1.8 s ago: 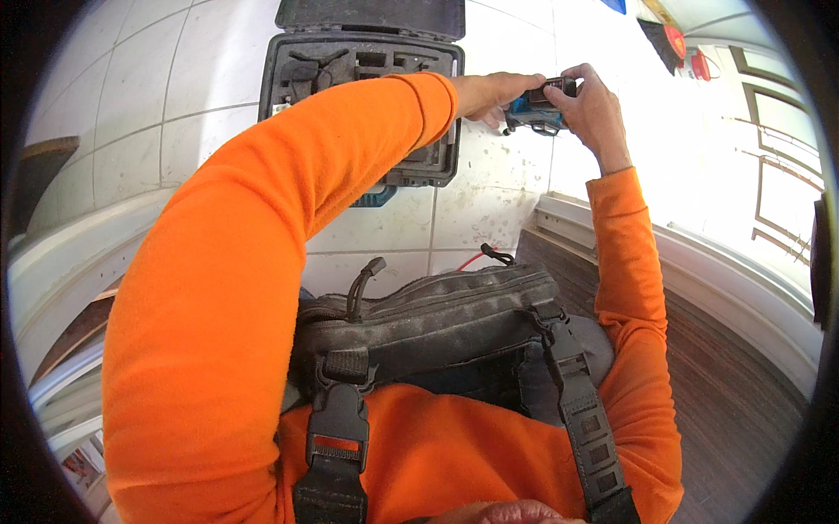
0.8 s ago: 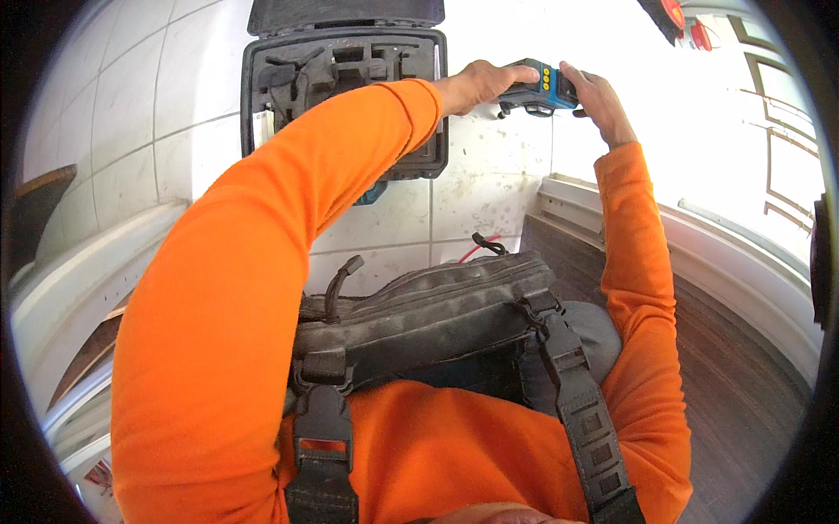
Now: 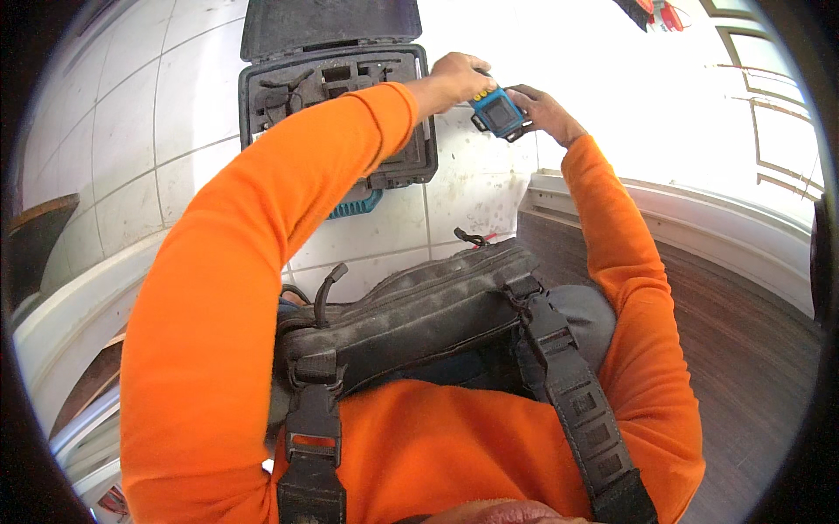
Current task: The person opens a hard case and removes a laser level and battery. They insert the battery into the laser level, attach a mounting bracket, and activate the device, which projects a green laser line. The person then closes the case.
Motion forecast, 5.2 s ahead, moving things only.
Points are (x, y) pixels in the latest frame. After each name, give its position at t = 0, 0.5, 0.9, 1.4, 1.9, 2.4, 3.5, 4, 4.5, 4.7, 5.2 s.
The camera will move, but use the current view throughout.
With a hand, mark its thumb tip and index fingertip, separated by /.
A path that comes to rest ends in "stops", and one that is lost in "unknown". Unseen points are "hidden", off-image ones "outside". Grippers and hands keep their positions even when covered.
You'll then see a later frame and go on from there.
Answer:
blue and black laser level: (498, 113) (500, 95) (496, 90) (499, 89) (499, 87) (503, 87) (504, 89) (503, 85) (501, 85) (494, 82) (499, 91)
left hand: (494, 80)/(487, 66) (518, 71)/(513, 46) (498, 66)/(496, 46) (495, 84)/(501, 51) (495, 88)/(503, 47) (495, 104)/(519, 52) (474, 107)/(498, 67) (479, 109)/(492, 64) (469, 96)/(462, 81) (460, 53)/(476, 33) (524, 80)/(485, 74)
right hand: (511, 90)/(502, 92) (524, 86)/(501, 86) (512, 118)/(511, 100) (479, 128)/(512, 92) (482, 127)/(517, 95) (506, 98)/(522, 64) (472, 125)/(515, 91) (480, 124)/(516, 97) (532, 103)/(526, 94) (524, 79)/(530, 61) (520, 101)/(505, 60)

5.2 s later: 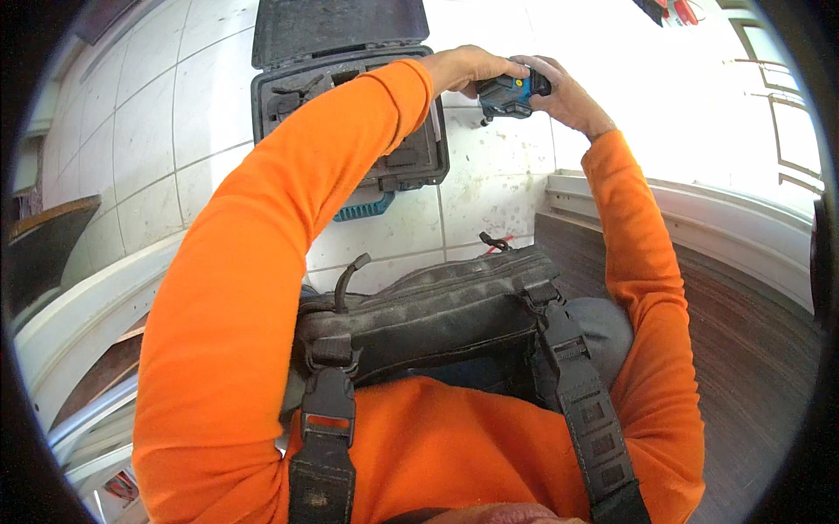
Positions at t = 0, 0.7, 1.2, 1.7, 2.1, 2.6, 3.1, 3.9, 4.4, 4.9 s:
blue and black laser level: (511, 89) (522, 104) (522, 103) (522, 105) (523, 103) (519, 106) (532, 111) (531, 105) (521, 93) (521, 93)
black battery pack: hidden hidden hidden hidden hidden hidden hidden (552, 136) (423, 41) (343, 76)
left hand: (536, 77)/(498, 73) (519, 150)/(498, 132) (500, 117)/(491, 93) (515, 143)/(503, 107) (512, 140)/(497, 115) (431, 126)/(423, 114) (498, 95)/(536, 79) (527, 117)/(565, 102) (339, 86)/(351, 76) (370, 145)/(386, 129)
right hand: (534, 99)/(516, 58) (531, 74)/(538, 59) (533, 65)/(531, 58) (535, 66)/(535, 58) (537, 64)/(528, 61) (562, 69)/(561, 62) (553, 102)/(539, 116) (581, 113)/(559, 122) (426, 49)/(411, 24) (359, 75)/(343, 62)

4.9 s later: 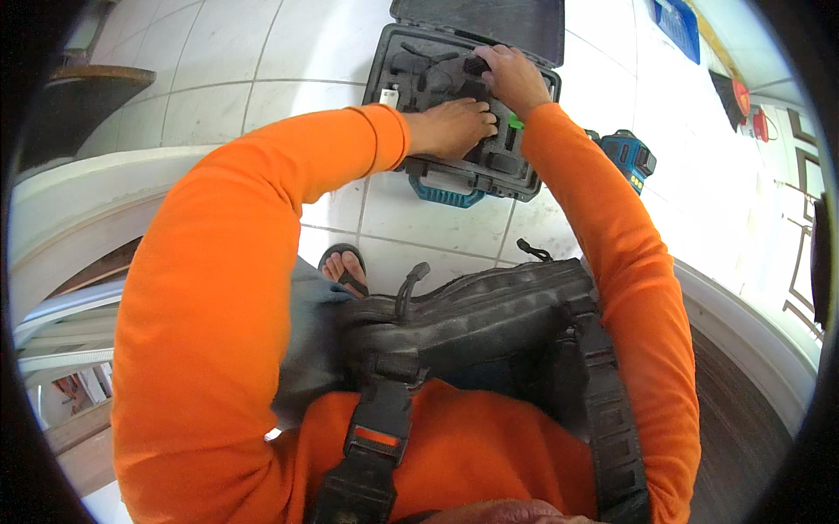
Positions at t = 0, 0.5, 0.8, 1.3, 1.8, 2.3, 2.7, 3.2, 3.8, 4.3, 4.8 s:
black battery pack: (503, 162) (503, 162) (503, 162) (503, 162) (503, 162) (503, 162) (503, 162) (549, 160) (609, 159) (661, 182) (646, 201)
small dark remote control: hidden hidden (500, 89) (535, 84) (529, 87) (512, 93) hidden hidden hidden hidden hidden
left hand: (472, 138)/(492, 130) (464, 107)/(473, 105) (462, 103)/(472, 101) (466, 102)/(478, 100) (466, 102)/(476, 100) (466, 102)/(477, 98) (470, 102)/(475, 100) (465, 107)/(470, 103) (608, 123)/(602, 142) (598, 130)/(595, 131) (590, 162)/(600, 149)
right hand: (489, 69)/(480, 50) (505, 80)/(502, 58) (511, 100)/(511, 85) (541, 89)/(537, 73) (536, 91)/(534, 75) (509, 98)/(510, 85) (503, 126)/(508, 104) (496, 170)/(500, 149) (630, 164)/(624, 141) (656, 193)/(670, 181) (643, 201)/(656, 197)

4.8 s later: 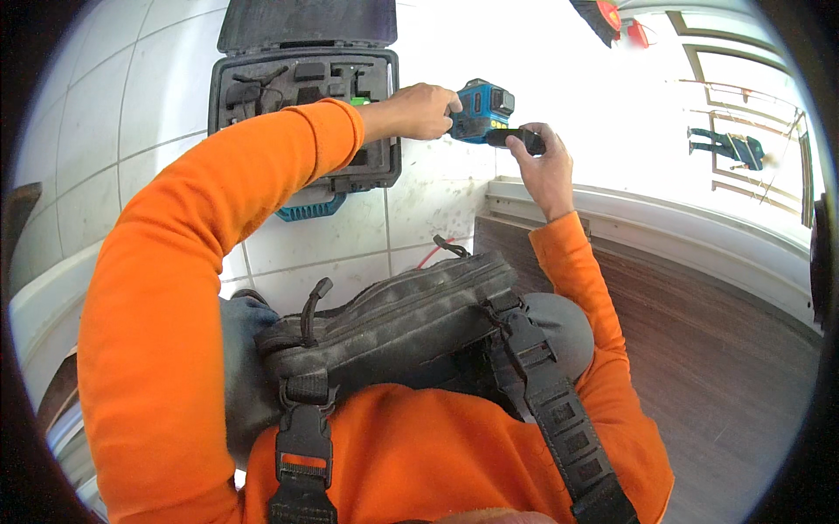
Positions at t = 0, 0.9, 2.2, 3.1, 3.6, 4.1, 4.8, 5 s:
blue and black laser level: (480, 111) (483, 107) (471, 109) (474, 109) (475, 107) (477, 104) (402, 67) (402, 67)
black battery pack: (515, 139) (489, 142) hidden hidden hidden hidden hidden hidden
left hand: (444, 123)/(452, 107) (498, 140)/(468, 127) (402, 77)/(400, 81) (462, 142)/(459, 122) (455, 128)/(449, 121) (300, 2)/outside (247, 32)/(250, 29) (223, 40)/(221, 32)
right hand: (511, 141)/(525, 132) (514, 135)/(507, 131) (475, 121)/(488, 107) (477, 105)/(480, 101) (474, 103)/(477, 99) (482, 93)/(515, 75) (507, 97)/(528, 79) (391, 73)/(383, 54)

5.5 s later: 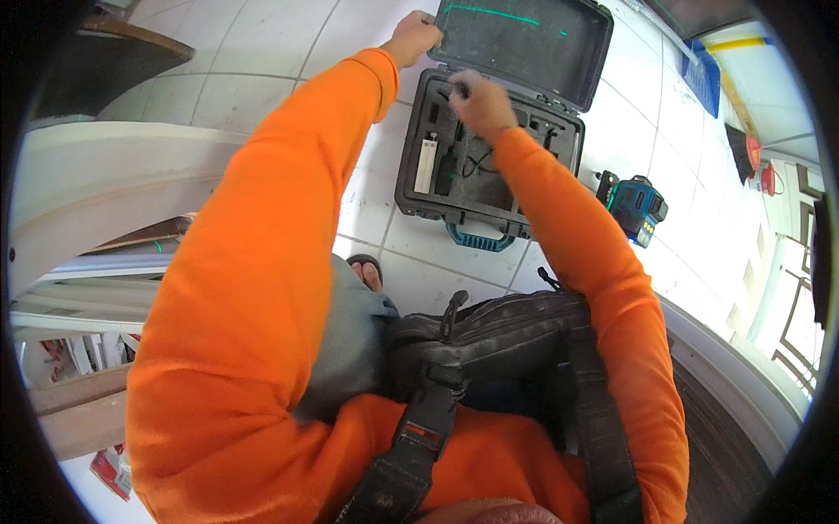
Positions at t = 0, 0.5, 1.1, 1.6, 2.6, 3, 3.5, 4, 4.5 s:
blue and black laser level: (634, 207) (634, 207) (634, 207) (634, 207) (634, 207) (634, 207) (634, 207) (634, 207) (675, 185)
black hard case with teal handle: (505, 131) (480, 137) (478, 154) (476, 153) (442, 193) (335, 320) (296, 336) (303, 339) hidden
small dark remote control: (460, 88) (625, 158) (594, 188) (582, 200) hidden hidden hidden hidden hidden
left hand: (441, 40)/(434, 23) (412, 53)/(403, 29) (377, 119)/(370, 113) (425, 171)/(391, 165) (398, 253)/(368, 246) (323, 381)/(325, 376) (280, 393)/(295, 389) (381, 388)/(372, 382) (638, 228)/(594, 174)
right hand: (460, 88)/(461, 75) (643, 130)/(622, 124) (581, 182)/(588, 178) (559, 169)/(562, 181) (532, 171)/(531, 166) (397, 283)/(402, 248) (330, 298)/(340, 282) (592, 412)/(591, 407) (584, 458)/(584, 450)

